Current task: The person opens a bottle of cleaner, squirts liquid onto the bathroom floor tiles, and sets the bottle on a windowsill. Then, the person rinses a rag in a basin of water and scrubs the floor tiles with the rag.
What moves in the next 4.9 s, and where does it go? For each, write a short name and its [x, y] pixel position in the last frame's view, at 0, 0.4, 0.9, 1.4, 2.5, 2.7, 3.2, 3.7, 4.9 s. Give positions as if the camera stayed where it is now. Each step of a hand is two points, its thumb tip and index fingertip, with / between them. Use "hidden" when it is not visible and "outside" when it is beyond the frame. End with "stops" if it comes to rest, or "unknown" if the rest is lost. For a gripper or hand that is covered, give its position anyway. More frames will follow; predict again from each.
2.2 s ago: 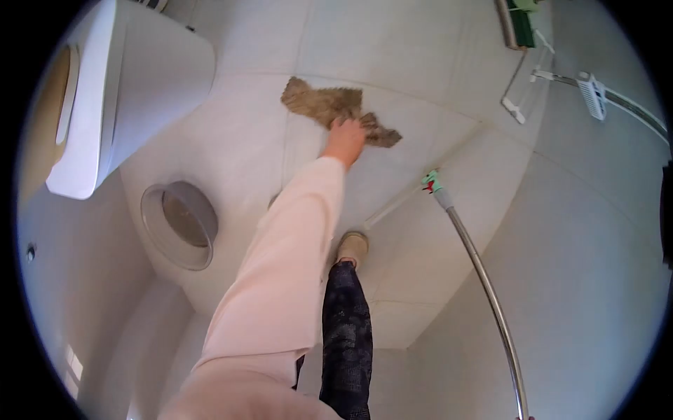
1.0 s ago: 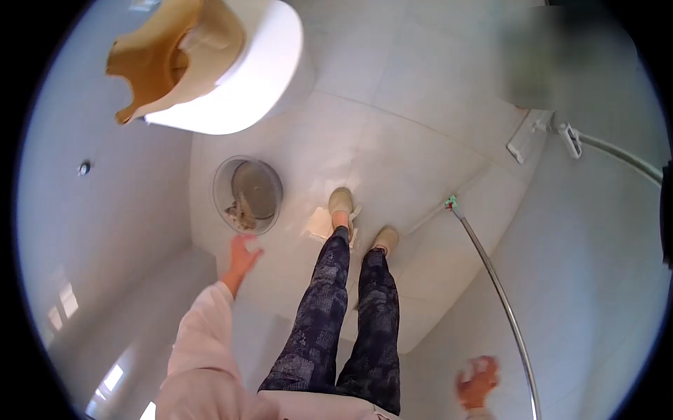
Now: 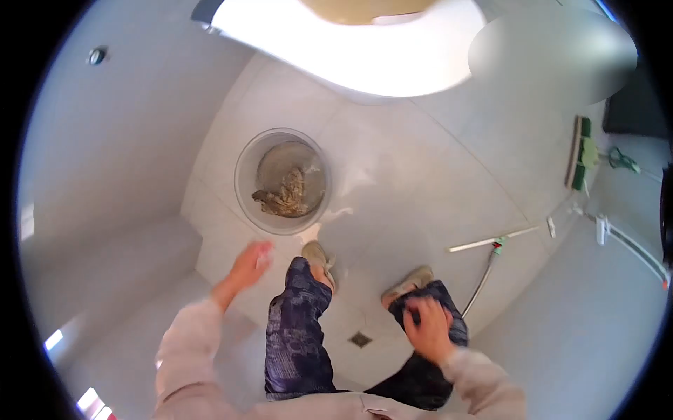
brown rag: [286, 196] [290, 201] [295, 181] [291, 196] [305, 203] [326, 175] [271, 178] [297, 198] [297, 198]
translucent gray plastic basin: [283, 181] [283, 181] [288, 186] [285, 186] [287, 185] [288, 184] [289, 187] [280, 195] [280, 195]
left hand: [271, 265]/[272, 252] [318, 214]/[323, 200] [301, 157]/[305, 150] [299, 218]/[297, 215] [312, 212]/[313, 210] [335, 186]/[335, 186] [273, 188]/[274, 189] [298, 205]/[301, 195] [316, 276]/[313, 276]
right hand: [405, 319]/[409, 309] [341, 195]/[352, 191] [347, 189]/[355, 188] [349, 187]/[357, 186] [349, 187]/[356, 186] [349, 188]/[358, 188] [347, 203]/[355, 203] [339, 254]/[345, 260] [327, 251]/[328, 245]

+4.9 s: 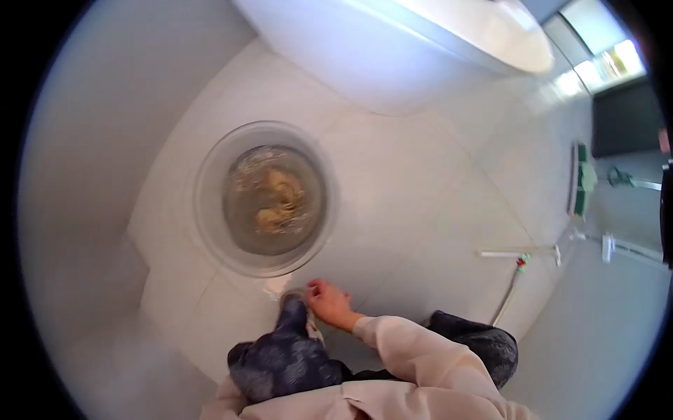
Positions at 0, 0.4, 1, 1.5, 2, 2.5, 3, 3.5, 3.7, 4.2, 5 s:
brown rag: [281, 202] [281, 202] [281, 202] [281, 202] [281, 202] [281, 202] [281, 202] [281, 202] [281, 202] [278, 136] [244, 139]
translucent gray plastic basin: [266, 198] [266, 198] [266, 198] [266, 198] [266, 198] [266, 198] [266, 198] [266, 198] [266, 198] [266, 198] [263, 111]
left hand: [286, 327]/[282, 326] [294, 308]/[290, 305] unknown
right hand: [300, 297]/[301, 290] [328, 326]/[334, 317] [325, 361]/[335, 358] [327, 362]/[337, 357] [324, 382]/[339, 381] [332, 397]/[336, 395] [325, 370]/[327, 369] [323, 302]/[324, 300] [332, 267]/[333, 263] [327, 189]/[339, 188] [328, 139]/[329, 144]

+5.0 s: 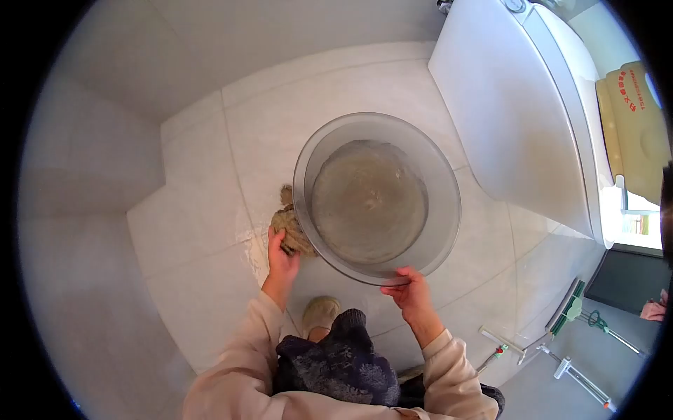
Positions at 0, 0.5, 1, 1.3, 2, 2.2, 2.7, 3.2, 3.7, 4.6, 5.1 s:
brown rag: [290, 229] hidden hidden hidden hidden [373, 215] [369, 198] [375, 235] [389, 259] [426, 267] hidden
translucent gray plastic basin: [376, 198] [382, 175] [425, 175] [446, 178] [456, 188] [448, 188] [434, 217] [426, 247] [449, 272] [494, 240] [481, 243]
left hand: [281, 234]/[278, 219] [321, 172]/[329, 165] [329, 239]/[336, 231] [335, 227]/[339, 220] [367, 167]/[374, 163] [354, 234]/[362, 226] [372, 207]/[377, 207] [384, 237]/[386, 231] [401, 270]/[395, 262] [386, 259]/[392, 253] [389, 209]/[391, 209]
right hand: [400, 269]/[394, 271] [408, 259]/[404, 263] [413, 262]/[406, 267] [405, 261]/[397, 262] [420, 274]/[413, 276] [417, 274]/[412, 277] [439, 291]/[439, 297] [410, 307]/[404, 312] [432, 317]/[428, 321] [439, 297]/[434, 302] [426, 306]/[418, 306]

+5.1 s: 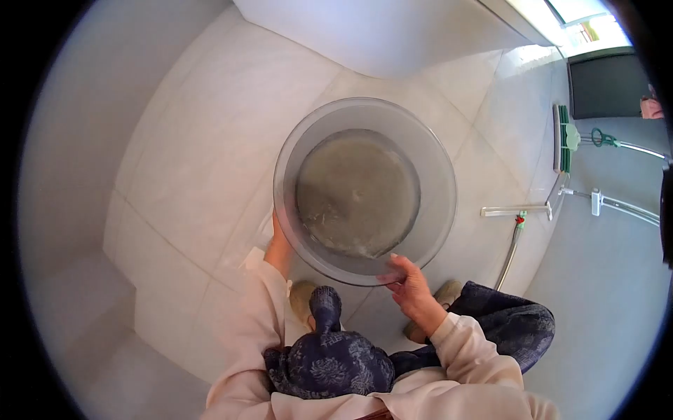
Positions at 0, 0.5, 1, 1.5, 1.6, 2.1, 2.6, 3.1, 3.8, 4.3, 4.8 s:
brown rag: hidden hidden hidden hidden hidden [195, 171] [150, 110] [408, 169] [453, 115] [469, 133] [470, 140]
translucent gray plastic basin: [365, 191] [376, 187] [362, 176] [320, 173] [326, 162] [291, 183] [225, 184] [248, 161] stops
floor squeegee with metal handle and green joint: [519, 220] [519, 220] [519, 220] [519, 220] [519, 220] [519, 220] [519, 220] [519, 220] [506, 220] [523, 252] [540, 241]
left hand: [293, 189]/[302, 184] [313, 234]/[325, 224] [292, 217]/[305, 207] [233, 167]/[245, 159] [242, 157]/[254, 152] [180, 160]/[191, 154] [121, 102]/[138, 88] [407, 179]/[413, 167] [447, 120]/[459, 107] [461, 139]/[476, 134] [461, 145]/[473, 140]
right hand: [388, 263]/[383, 264] [372, 264]/[379, 259] [368, 250]/[372, 247] [362, 224]/[362, 228] [376, 214]/[375, 218] [367, 220]/[366, 207] [270, 213]/[279, 206] [498, 220]/[499, 209] [497, 261]/[501, 256] [510, 281]/[517, 279] [509, 224]/[521, 220]

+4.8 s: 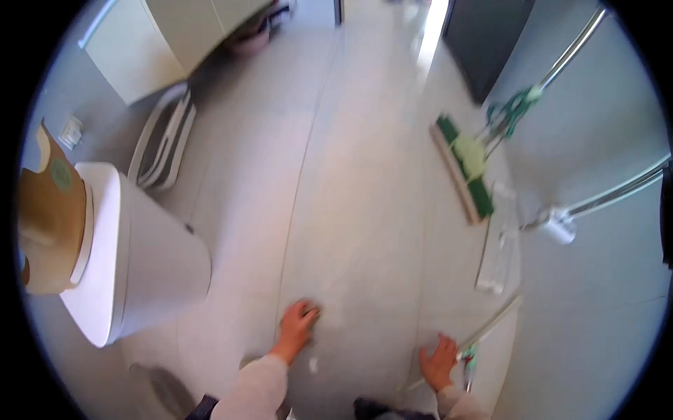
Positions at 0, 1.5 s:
brown rag: [311, 312] [277, 321]
left hand: [304, 323]/[311, 313] [286, 324]/[285, 310]
right hand: [421, 357]/[443, 340] [439, 352]/[469, 330]

